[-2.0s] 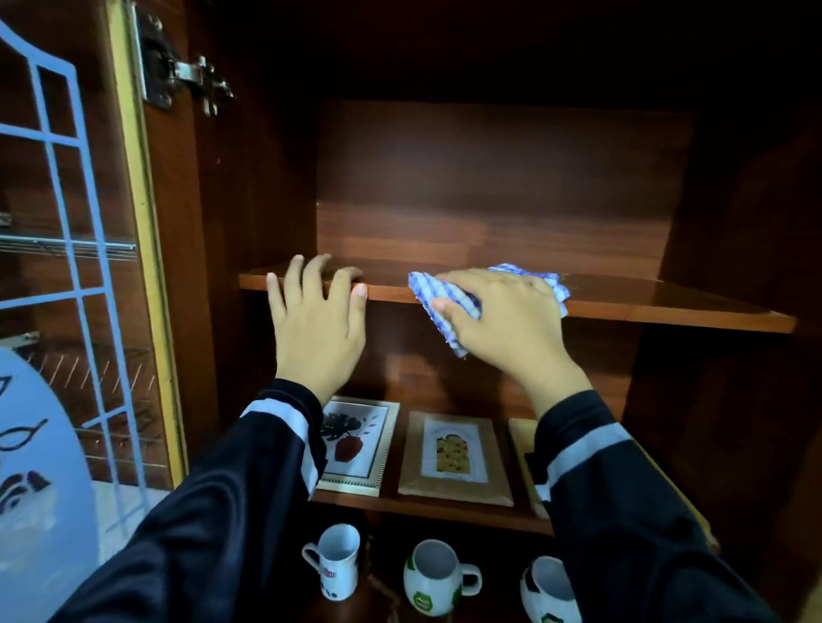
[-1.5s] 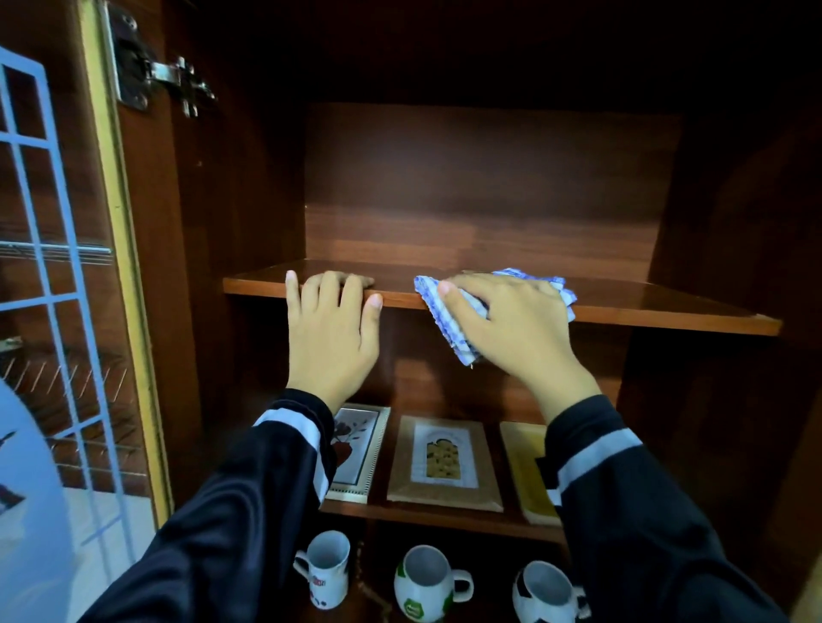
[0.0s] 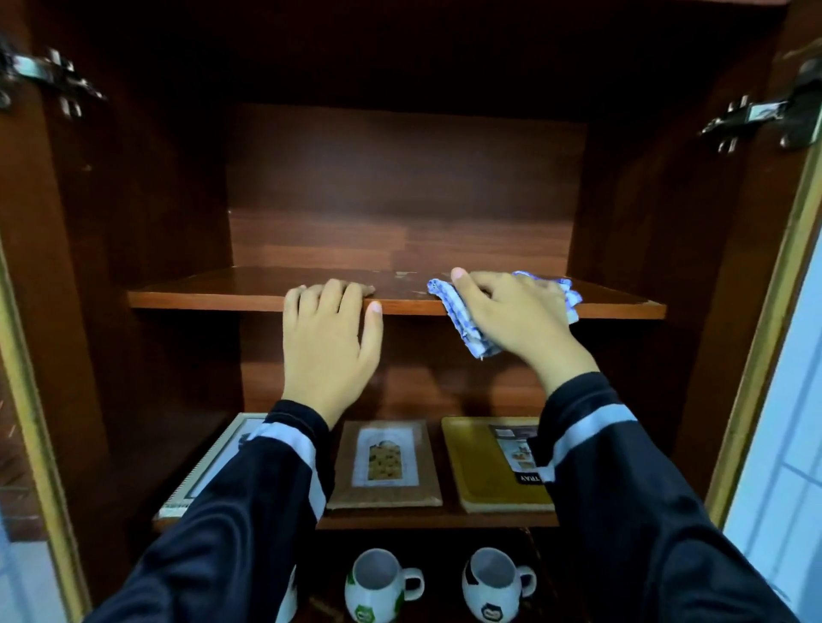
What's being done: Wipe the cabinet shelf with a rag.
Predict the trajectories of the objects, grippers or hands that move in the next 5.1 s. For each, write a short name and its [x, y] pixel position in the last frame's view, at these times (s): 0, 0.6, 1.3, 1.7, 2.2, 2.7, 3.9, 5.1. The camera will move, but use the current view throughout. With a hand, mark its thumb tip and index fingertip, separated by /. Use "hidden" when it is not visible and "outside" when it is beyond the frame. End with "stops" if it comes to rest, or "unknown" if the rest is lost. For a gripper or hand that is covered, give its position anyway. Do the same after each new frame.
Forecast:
blue and white checkered rag: [478, 310] [495, 313] [544, 307] [608, 288] [574, 290] [587, 299] [516, 298] [498, 308]
left hand: [368, 301]/[361, 296] [407, 303]/[390, 297] [406, 301]/[389, 298] [408, 302]/[390, 299] [408, 302]/[392, 299] [408, 303]/[395, 299] [401, 305]/[395, 296] [388, 318]/[390, 294]
right hand: [460, 267]/[471, 311] [484, 285]/[485, 309] [535, 289]/[524, 290] [587, 297]/[587, 263] [548, 297]/[548, 267] [560, 304]/[565, 276] [502, 283]/[500, 294] [488, 281]/[494, 307]

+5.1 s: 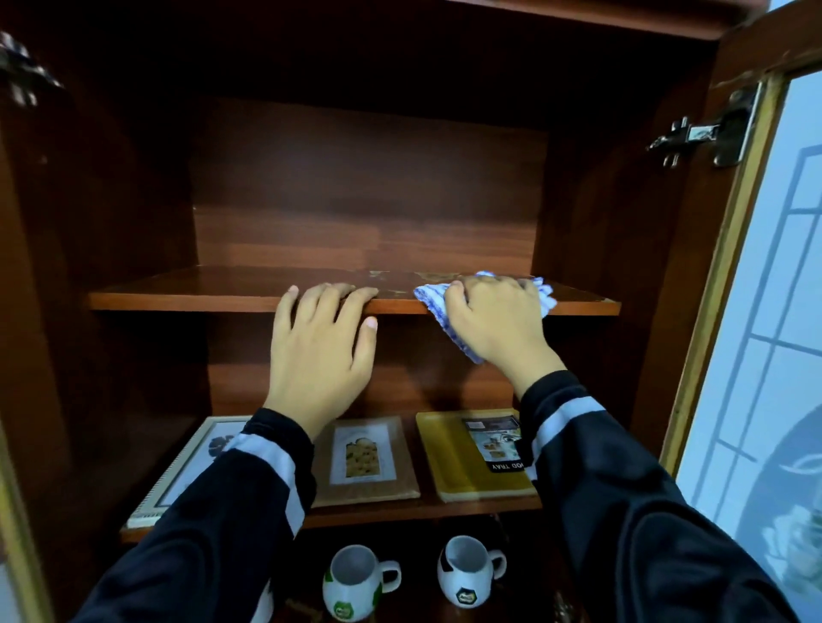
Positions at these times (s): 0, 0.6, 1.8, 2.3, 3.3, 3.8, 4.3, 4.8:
blue and white checkered rag: [469, 306] [385, 313] [349, 301] [341, 308] [218, 298] [201, 298] [170, 295] [151, 316]
left hand: [364, 317]/[365, 293] [240, 333]/[263, 289] [231, 355]/[270, 289] [175, 343]/[180, 289] [5, 358]/outside [1, 361]/outside [7, 365]/outside [1, 372]/outside
right hand: [459, 280]/[465, 304] [378, 291]/[363, 290] [325, 280]/[340, 320] [320, 296]/[332, 289] [192, 324]/[190, 281] [165, 312]/[165, 271] [98, 294]/[125, 298] [106, 275]/[154, 284]

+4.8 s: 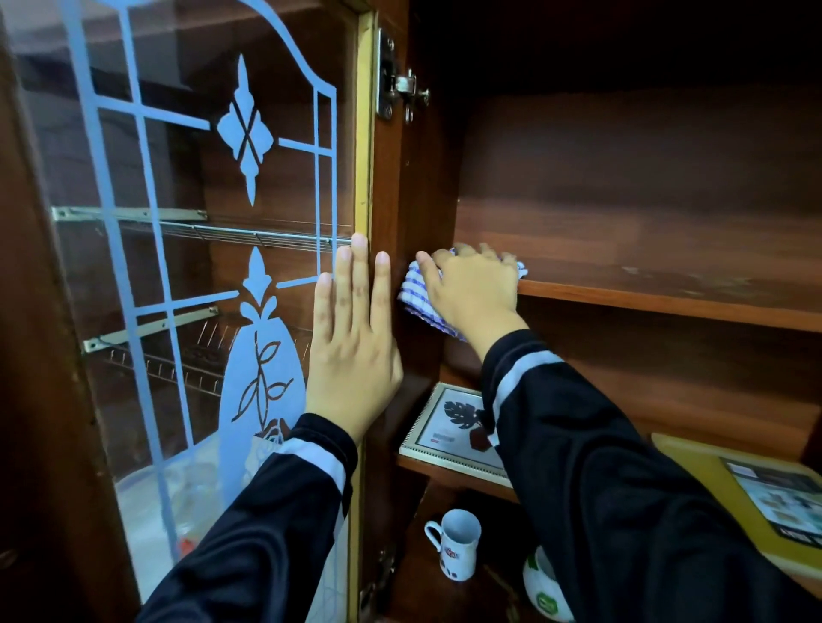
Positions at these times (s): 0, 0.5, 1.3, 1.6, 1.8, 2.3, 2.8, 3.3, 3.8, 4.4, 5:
blue and white checkered rag: [443, 290] [511, 307] [658, 327] [686, 304] [638, 295] [705, 304] [758, 319] [785, 330] [811, 343] [813, 330] [784, 328]
left hand: [377, 317]/[372, 245] [382, 326]/[372, 247] [528, 310]/[526, 278] [527, 310]/[524, 282] [522, 310]/[524, 279] [546, 290]/[527, 280] [596, 288]/[587, 284] [596, 286]/[583, 291] [647, 293]/[634, 295] stops
right hand: [425, 254]/[444, 264] [511, 260]/[507, 270] [673, 294]/[648, 280] [648, 289]/[688, 263] [605, 291]/[624, 257] [674, 295]/[695, 270] [756, 308]/[762, 285] [817, 283]/[807, 311] outside/[781, 288] [811, 265]/[774, 292] [785, 253]/[789, 304]

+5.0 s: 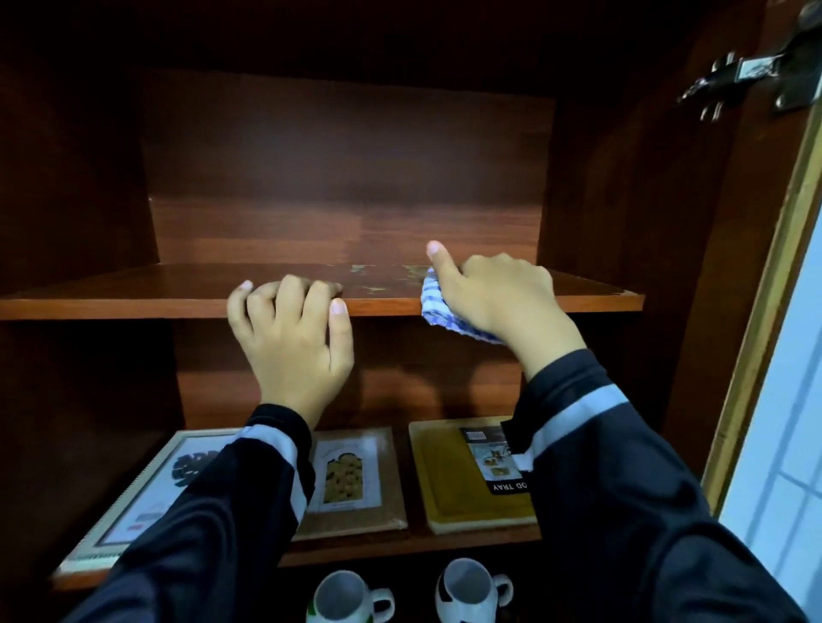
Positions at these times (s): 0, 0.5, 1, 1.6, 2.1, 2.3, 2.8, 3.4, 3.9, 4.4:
blue and white checkered rag: [452, 311] [480, 316] [550, 301] [525, 301] [445, 301] [449, 305] [393, 309] [344, 308] [320, 309] [305, 309]
left hand: [323, 295]/[320, 294] [324, 293]/[319, 294] [322, 295]/[319, 296] [330, 298]/[329, 298] [329, 299]/[331, 292] [327, 301]/[331, 294] [325, 300]/[324, 289] [216, 312]/[222, 295] [216, 313]/[225, 296] [205, 298]/[203, 288]
right hand: [433, 241]/[459, 287] [476, 248]/[493, 298] [582, 268]/[569, 278] [555, 271]/[543, 280] [470, 272]/[466, 286] [472, 274]/[471, 287] [409, 275]/[411, 290] [356, 278]/[364, 297] [326, 289]/[341, 291] [313, 285]/[330, 293]

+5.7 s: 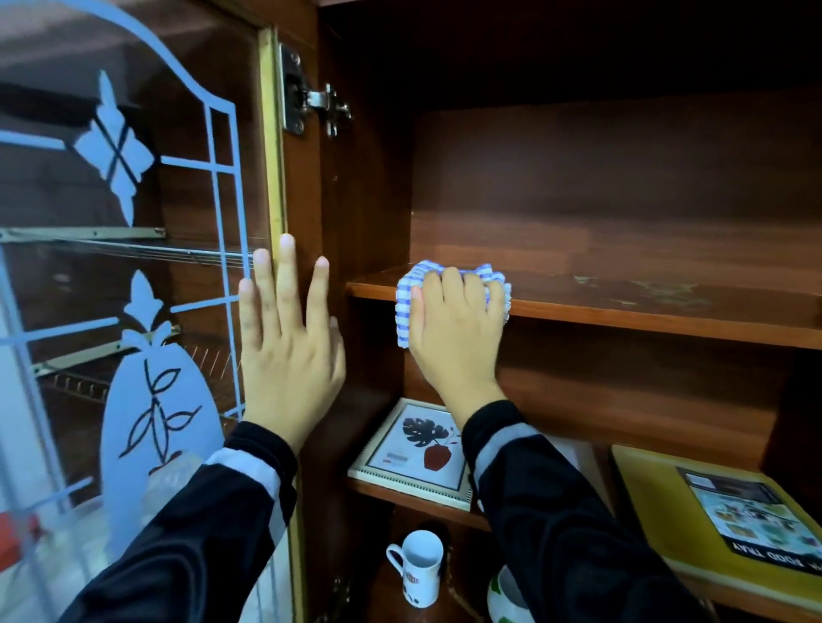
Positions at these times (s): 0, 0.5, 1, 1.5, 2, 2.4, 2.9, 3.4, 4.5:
blue and white checkered rag: [441, 295] [408, 293] [391, 294] [384, 298] [468, 309] [552, 321] [640, 326] [638, 316] outside
left hand: [323, 313]/[309, 252] [310, 317]/[298, 254] [312, 321]/[301, 257] [314, 321]/[301, 258] [386, 324]/[375, 268] [473, 314]/[465, 286] [544, 313]/[536, 299] [541, 318]/[541, 295] [480, 591]/[482, 542]
right hand: [428, 288]/[439, 291] [387, 287]/[403, 280] [381, 294]/[391, 275] [384, 302]/[375, 268] [474, 302]/[476, 294] [562, 299]/[564, 304] [584, 349]/[635, 307] [628, 341]/[641, 299] [552, 622]/[556, 587]

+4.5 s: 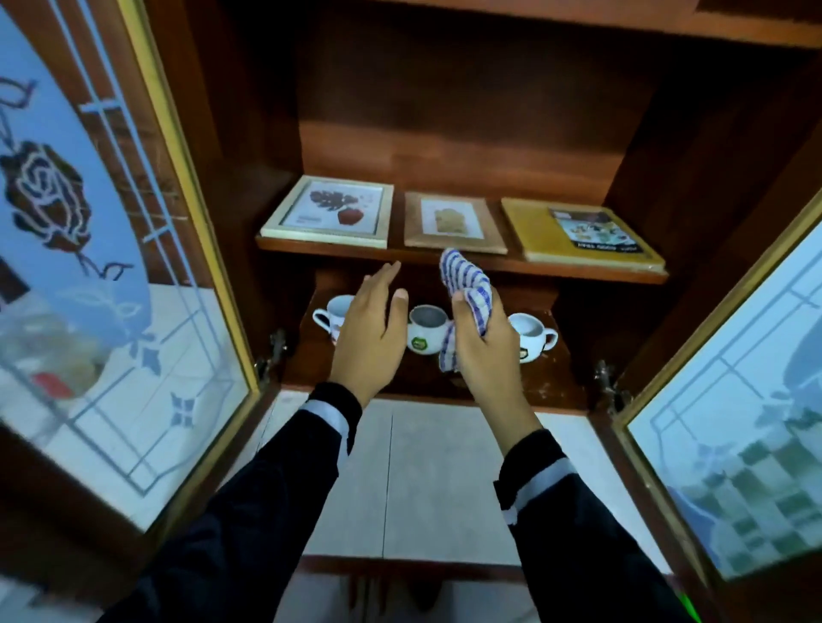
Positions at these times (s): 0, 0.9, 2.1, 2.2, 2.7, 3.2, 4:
blue and white checkered rag: [465, 298] [421, 569] outside outside outside [87, 376] [90, 401]
left hand: [400, 290]/[399, 262] [323, 622]/[312, 574] outside outside outside [8, 361]/[34, 334] [28, 367]/[65, 338]
right hand: [456, 294]/[459, 275] [418, 562]/[409, 533] outside outside outside [91, 362]/[92, 368] [103, 377]/[131, 365]

